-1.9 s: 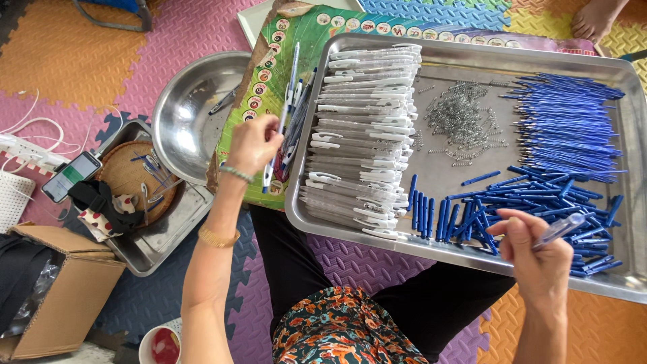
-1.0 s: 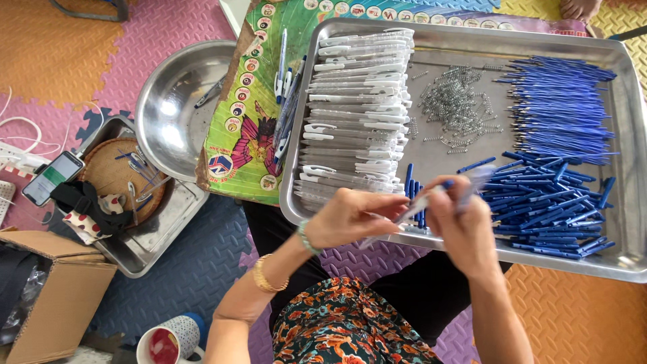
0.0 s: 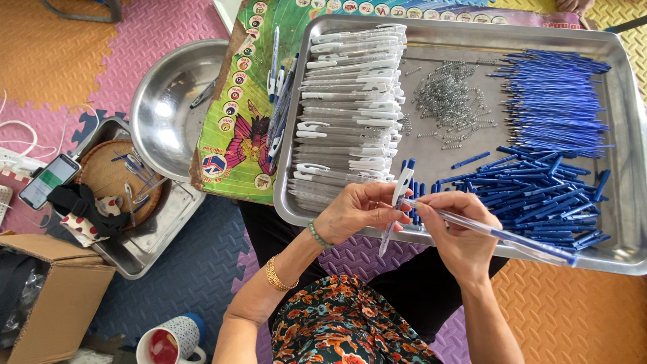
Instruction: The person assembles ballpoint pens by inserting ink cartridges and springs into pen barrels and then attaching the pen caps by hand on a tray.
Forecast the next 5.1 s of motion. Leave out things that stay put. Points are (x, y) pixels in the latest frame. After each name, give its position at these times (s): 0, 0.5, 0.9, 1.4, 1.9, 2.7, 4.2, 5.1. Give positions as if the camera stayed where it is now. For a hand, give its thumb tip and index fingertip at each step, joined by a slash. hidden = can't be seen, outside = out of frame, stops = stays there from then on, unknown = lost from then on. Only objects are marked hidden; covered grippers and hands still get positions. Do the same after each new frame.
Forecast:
clear pen with blue end: (489, 232) (491, 231) (437, 273) (491, 184) (545, 157) (562, 151) (457, 88) (503, 167)
white-clip pen barrel: (396, 207) (398, 207) (395, 205) (398, 231) (400, 248) (404, 111) (393, 92) (373, 121)
blue pen plunger: hidden hidden hidden (436, 194) (472, 184) (501, 194) hidden hidden
thin blue ink refill: hidden hidden hidden hidden hidden (441, 121) (441, 107) hidden
left hand: (402, 217)/(410, 191) (404, 218)/(410, 190) (404, 213)/(408, 188) (405, 239)/(421, 200) (409, 252)/(431, 200) (405, 100)/(405, 105) (394, 86)/(403, 93) (382, 123)/(397, 91)
right hand: (416, 207)/(432, 206) (420, 203)/(434, 207) (401, 214)/(408, 221) (439, 185)/(425, 191) (499, 159)/(486, 167) (516, 169)/(510, 176) (449, 118)/(450, 111) (508, 180)/(507, 173)

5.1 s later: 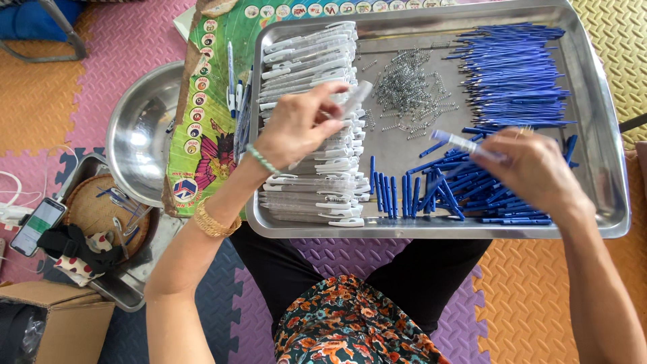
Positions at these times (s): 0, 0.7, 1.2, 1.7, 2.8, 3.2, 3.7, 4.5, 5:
clear pen with blue end: (470, 148) (566, 85) (567, 122) (410, 187) (419, 187) (424, 189) (410, 146) (479, 177) (466, 204)
white-clip pen barrel: (332, 121) (290, 128) (287, 131) (273, 115) hidden hidden hidden hidden hidden
white-clip pen barrel: (231, 77) (231, 77) (231, 77) (231, 77) (231, 77) (229, 74) (258, 149) (357, 199) (365, 202)
left hand: (341, 122)/(350, 88) (294, 139)/(297, 113) (291, 139)/(295, 115) (284, 118)/(254, 77) (231, 121)/(225, 109) (234, 89)/(227, 84) (289, 152)/(288, 138) (361, 204)/(369, 182) (371, 208)/(380, 181)
right hand: (476, 159)/(476, 153) (561, 114)/(576, 91) (552, 151)/(563, 138) (416, 198)/(420, 190) (419, 203)/(424, 189) (423, 205)/(427, 192) (393, 177)/(371, 169) (477, 174)/(420, 175) (385, 195)/(404, 192)

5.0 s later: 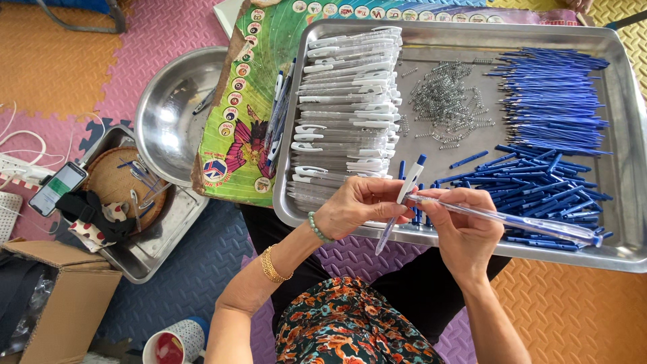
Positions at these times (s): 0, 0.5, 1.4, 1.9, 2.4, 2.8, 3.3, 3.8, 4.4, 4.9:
clear pen with blue end: (505, 218) (509, 218) (486, 164) (486, 152) (471, 152) (498, 131) (534, 115) (572, 105) (642, 122) (634, 132)
white-clip pen barrel: (400, 204) (401, 204) (402, 238) (382, 241) (411, 170) (420, 122) (421, 89) (407, 84) (352, 79) (335, 99)
blue pen plunger: hidden hidden (439, 195) (455, 177) hidden hidden hidden hidden hidden hidden
thin blue ink refill: hidden hidden hidden hidden hidden hidden (468, 116) (501, 123) (561, 141) hidden
left hand: (404, 211)/(415, 186) (406, 211)/(412, 183) (406, 243)/(430, 201) (389, 242)/(416, 193) (403, 179)/(416, 163) (409, 118)/(426, 122) (425, 96)/(417, 90) (420, 91)/(397, 89) (358, 87)/(369, 74) (347, 105)/(355, 97)
right hand: (421, 200)/(441, 199) (416, 197)/(437, 200) (443, 182)/(435, 193) (477, 173)/(471, 182) (447, 156)/(420, 156) (470, 135)/(450, 135) (491, 124)/(483, 123) (532, 124)/(527, 124) (605, 137)/(596, 133) (617, 137)/(607, 131)

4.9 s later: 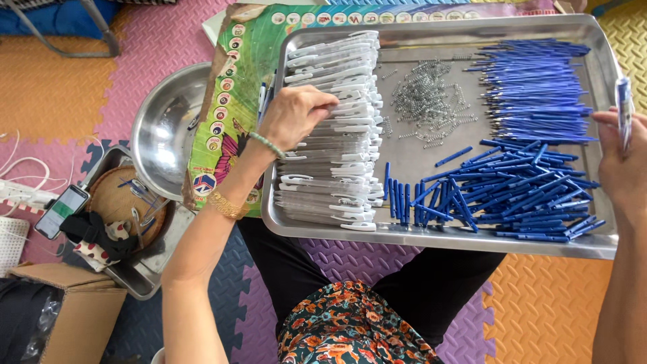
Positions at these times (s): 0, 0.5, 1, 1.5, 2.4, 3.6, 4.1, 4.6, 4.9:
clear pen with blue end: (624, 115) (589, 140) (566, 151) (559, 155) (544, 158) (479, 219) (481, 222) (484, 220) (483, 240)
white-clip pen barrel: (313, 105) (302, 131) (314, 133) (323, 135) stops
white-clip pen barrel: hidden hidden hidden hidden (291, 121) (386, 192) (389, 193) stops
left hand: (330, 109)/(337, 101) (306, 137)/(286, 118) (290, 119)/(283, 110) (272, 118)/(272, 95) (302, 156)/(300, 125) (390, 202)/(397, 176) (395, 203)/(401, 176) stops
right hand: (606, 121)/(596, 116) (564, 143)/(555, 136) (543, 151)/(532, 146) (536, 156)/(526, 151) (492, 165)/(477, 155) (402, 191)/(414, 189) (406, 190)/(417, 190) (406, 190)/(417, 190) (405, 193)/(417, 199)

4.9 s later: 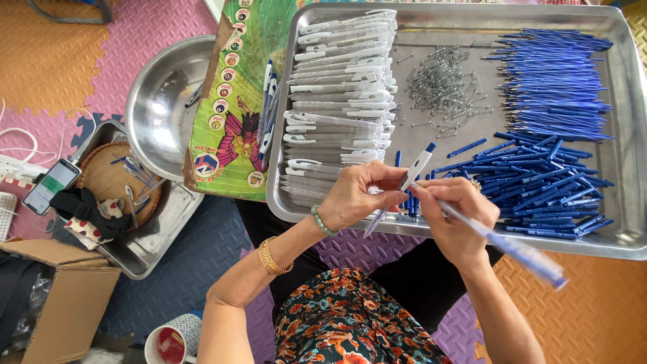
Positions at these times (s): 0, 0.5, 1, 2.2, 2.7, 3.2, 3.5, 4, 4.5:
clear pen with blue end: (495, 238) (503, 217) (498, 219) (483, 147) (460, 187) (607, 131) (572, 140) (623, 129) (535, 147)
white-clip pen barrel: (400, 189) (402, 188) (400, 193) (402, 218) (397, 213) (388, 227) (386, 245) (380, 244) (379, 230)
blue pen plunger: hidden hidden hidden hidden hidden (512, 160) (506, 169) (531, 160) (448, 175)
left hand: (406, 199)/(409, 169) (410, 196)/(418, 174) (409, 200)/(420, 175) (412, 228)/(432, 186) (406, 221)/(428, 185) (401, 237)/(432, 193) (403, 249)/(444, 206) (396, 248)/(431, 201) (396, 232)/(426, 184)
right hand: (416, 187)/(428, 193) (427, 183)/(437, 187) (421, 186)/(433, 188) (442, 163)/(434, 177) (440, 173)/(449, 190) (543, 132)/(538, 174) (531, 141)/(528, 187) (556, 139)/(540, 174) (494, 162)/(470, 156)

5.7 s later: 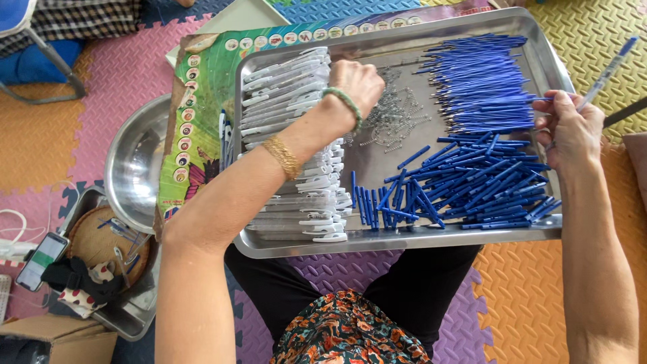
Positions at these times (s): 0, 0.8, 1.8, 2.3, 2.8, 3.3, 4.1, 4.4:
clear pen with blue end: (605, 77) hidden hidden hidden (487, 204) (416, 201) (409, 202) (396, 242)
white-clip pen barrel: (356, 89) (226, 104) (269, 162) stops
white-clip pen barrel: hidden hidden hidden (227, 150) (206, 155) (304, 195) (326, 199) (329, 201)
left hand: (365, 90)/(350, 99) (226, 95)/(193, 72) (238, 183)/(230, 156) (222, 154)/(224, 151) (216, 168)/(214, 148) (308, 203)/(313, 177) (330, 212)/(333, 181) (335, 210)/(336, 183)
right hand: (558, 91)/(548, 95) (555, 94)/(547, 95) (537, 103)/(530, 101) (522, 131)/(506, 134) (529, 189)/(479, 191) (338, 199)/(343, 191) (337, 197)/(342, 191) (333, 200)/(335, 203)

